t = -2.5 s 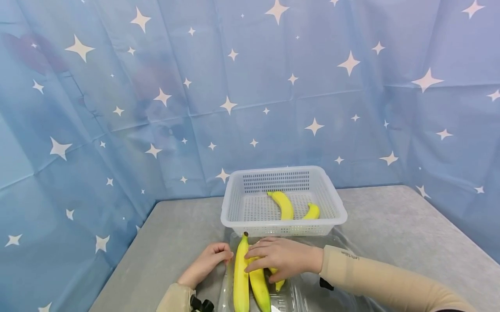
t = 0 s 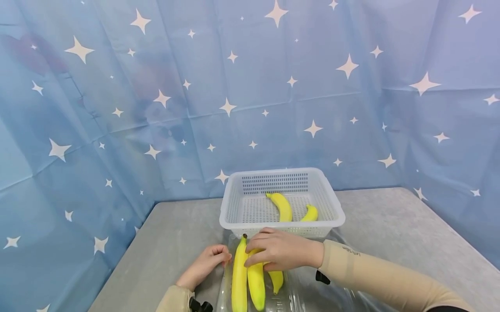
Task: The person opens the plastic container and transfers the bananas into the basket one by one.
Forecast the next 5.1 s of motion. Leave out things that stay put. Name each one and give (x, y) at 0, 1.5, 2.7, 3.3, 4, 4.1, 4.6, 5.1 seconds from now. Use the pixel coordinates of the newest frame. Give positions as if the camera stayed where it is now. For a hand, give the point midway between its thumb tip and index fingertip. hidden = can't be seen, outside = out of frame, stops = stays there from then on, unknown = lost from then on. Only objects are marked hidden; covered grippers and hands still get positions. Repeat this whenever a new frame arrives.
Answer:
yellow banana: (255, 277) (254, 266) (250, 251) (248, 243) (249, 234) (249, 232) (245, 222) (246, 213)
right hand: (260, 269) (259, 259) (255, 244) (255, 238) (255, 232) (255, 230) (252, 221) (254, 214)

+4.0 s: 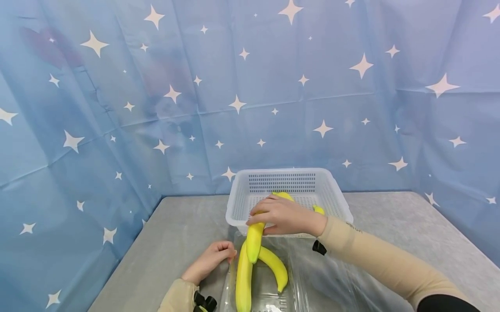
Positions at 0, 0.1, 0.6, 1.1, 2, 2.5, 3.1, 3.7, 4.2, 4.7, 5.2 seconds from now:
yellow banana: (255, 232) (255, 230) (252, 220) (253, 211) (251, 201) (252, 195) (251, 195) (252, 194) (251, 196) (250, 200) (251, 208)
right hand: (261, 230) (261, 228) (259, 219) (260, 212) (259, 201) stops

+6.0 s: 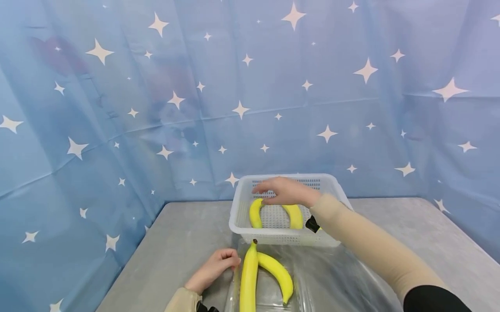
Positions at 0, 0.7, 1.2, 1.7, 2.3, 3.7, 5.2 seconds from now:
yellow banana: (279, 270) (279, 270) (278, 270) (278, 271) (277, 275) (275, 277) (274, 288)
right hand: (263, 201) (272, 258) (274, 270) (275, 273) (275, 277) (280, 272) (283, 291)

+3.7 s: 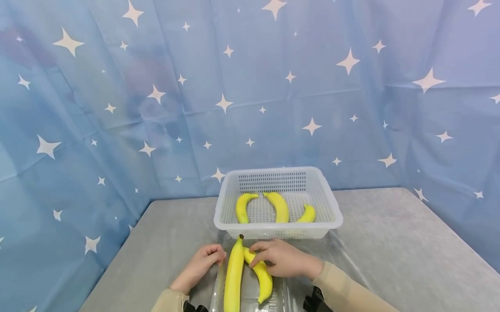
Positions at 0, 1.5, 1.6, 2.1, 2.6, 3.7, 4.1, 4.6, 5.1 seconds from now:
yellow banana: (262, 271) (260, 283) (260, 283) (256, 286) (255, 286) (258, 282) (258, 281) (261, 278) (263, 272)
right hand: (264, 266) (267, 285) (266, 285) (262, 291) (262, 290) (264, 285) (265, 283) (269, 280) (272, 275)

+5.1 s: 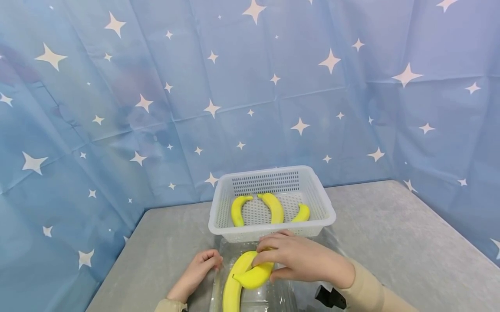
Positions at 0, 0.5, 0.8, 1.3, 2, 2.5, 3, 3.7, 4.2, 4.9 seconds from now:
yellow banana: (260, 273) (263, 265) (265, 258) (269, 249) (272, 244) (276, 235) (278, 229) (281, 223) (282, 217) (280, 207)
right hand: (269, 275) (272, 267) (273, 260) (278, 252) (282, 246) (284, 239) (285, 234) (288, 226) (290, 220) (292, 208)

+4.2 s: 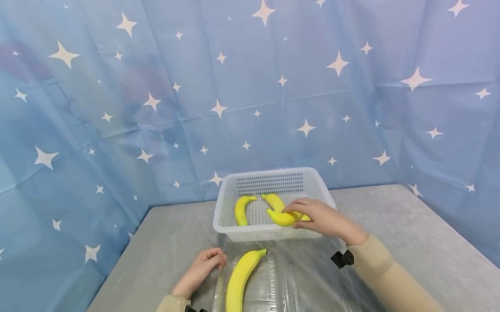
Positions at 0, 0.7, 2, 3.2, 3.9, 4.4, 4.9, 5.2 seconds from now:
yellow banana: (287, 218) (285, 208) (294, 204) (297, 210) stops
right hand: (295, 221) (296, 209) (304, 203) (308, 208) (288, 208) (263, 238) (249, 274) (246, 280)

